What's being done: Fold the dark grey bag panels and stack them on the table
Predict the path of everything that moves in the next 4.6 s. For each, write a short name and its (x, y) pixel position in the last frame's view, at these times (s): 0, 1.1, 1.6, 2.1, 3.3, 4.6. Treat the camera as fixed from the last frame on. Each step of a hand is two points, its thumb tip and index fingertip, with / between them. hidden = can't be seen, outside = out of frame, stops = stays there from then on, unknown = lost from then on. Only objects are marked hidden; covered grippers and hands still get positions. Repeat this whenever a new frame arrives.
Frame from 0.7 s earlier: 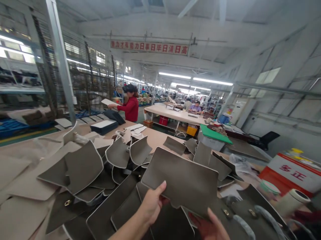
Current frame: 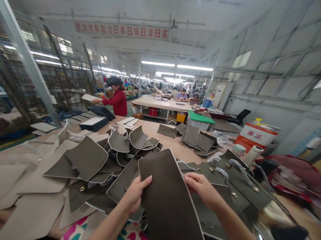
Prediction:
dark grey bag panel: (168, 197) (154, 212) (155, 210) (149, 207) (150, 204) (158, 214)
left hand: (153, 177)/(155, 173) (160, 183)/(160, 183) (151, 185)/(154, 185) (150, 191)/(150, 192) (145, 183)/(152, 167) (161, 187)/(162, 190)
right hand: (184, 178)/(180, 182) (164, 184)/(165, 187) (166, 179)/(165, 180) (162, 197)/(161, 203) (174, 188)/(172, 192) (176, 183)/(175, 181)

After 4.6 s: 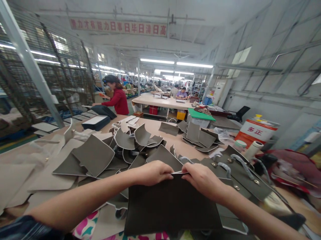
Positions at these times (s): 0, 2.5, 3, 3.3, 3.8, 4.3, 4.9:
dark grey bag panel: (172, 203) hidden (130, 155) stops
dark grey bag panel: (169, 129) (173, 132) (173, 134) (176, 132) (174, 144) (169, 173) (169, 185)
right hand: (186, 176)/(184, 174) (176, 137)/(174, 139) (176, 140)/(175, 139) (178, 134)/(177, 136) (183, 155)/(177, 153) (188, 161)/(183, 159) (182, 166)/(186, 176)

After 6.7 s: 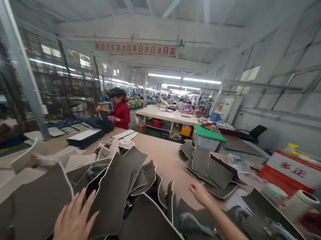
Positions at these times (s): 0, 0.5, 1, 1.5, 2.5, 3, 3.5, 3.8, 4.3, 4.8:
dark grey bag panel: (201, 161) (201, 159) (192, 161) outside outside outside outside outside outside outside
right hand: (190, 186)/(189, 190) (193, 164)/(195, 164) (200, 166)/(196, 162) outside outside outside unknown

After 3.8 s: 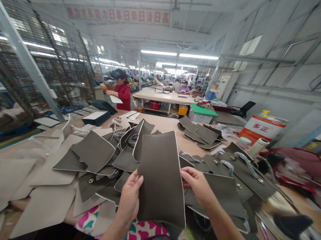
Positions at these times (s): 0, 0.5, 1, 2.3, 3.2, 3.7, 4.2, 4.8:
dark grey bag panel: (161, 178) (162, 189) (163, 199) (169, 188) (180, 199) (171, 196) (173, 191) (171, 196)
left hand: (144, 176)/(143, 168) (149, 175)/(146, 165) (163, 186)/(161, 188) (164, 185)/(164, 186) (177, 207)/(173, 207) (170, 188)/(170, 185) (160, 182)/(164, 182) (172, 182)/(174, 182)
right hand: (181, 172)/(177, 175) (171, 174)/(175, 179) (162, 185)/(165, 188) (186, 178)/(183, 180) (183, 168)/(180, 171) (187, 190)/(187, 190) (191, 174)/(195, 176) (192, 180)/(186, 170)

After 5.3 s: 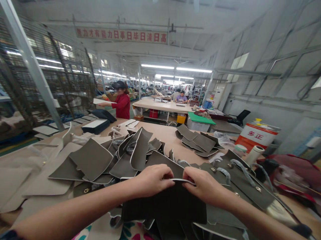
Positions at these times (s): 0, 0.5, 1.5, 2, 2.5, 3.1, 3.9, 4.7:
dark grey bag panel: (166, 201) (171, 194) (138, 160) stops
dark grey bag panel: (190, 143) (190, 143) (190, 143) (189, 141) (178, 133) (161, 176) (164, 199) (166, 223)
right hand: (188, 184)/(188, 184) (182, 181)/(184, 188) (196, 144)/(195, 143) (194, 144)/(193, 146) (188, 140)/(185, 139) (178, 161)/(175, 163) (162, 183)/(168, 186) (169, 190)/(167, 194)

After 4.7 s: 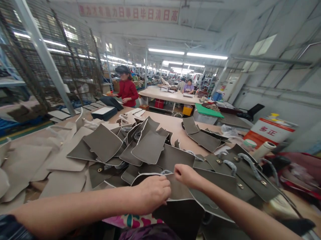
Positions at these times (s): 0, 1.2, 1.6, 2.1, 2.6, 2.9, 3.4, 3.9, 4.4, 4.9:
dark grey bag panel: (173, 203) (168, 181) (171, 182) (166, 194) (164, 198) (164, 202) (171, 191) (172, 189) (168, 189) (168, 188)
left hand: (165, 200)/(164, 197) (152, 169)/(157, 163) (154, 171)/(160, 170) (167, 168)/(161, 176) (167, 171)/(164, 173) (168, 173)/(166, 175) (156, 187)/(163, 174) (159, 179)/(164, 180) (165, 173)/(160, 179) (162, 172)/(162, 176)
right hand: (177, 176)/(175, 179) (183, 165)/(183, 167) (185, 159)/(188, 163) (179, 170)/(178, 176) (173, 193)/(170, 197) (171, 201)/(170, 211) (179, 169)/(179, 174) (180, 166)/(180, 170) (184, 168)/(184, 169) (189, 165)/(190, 166)

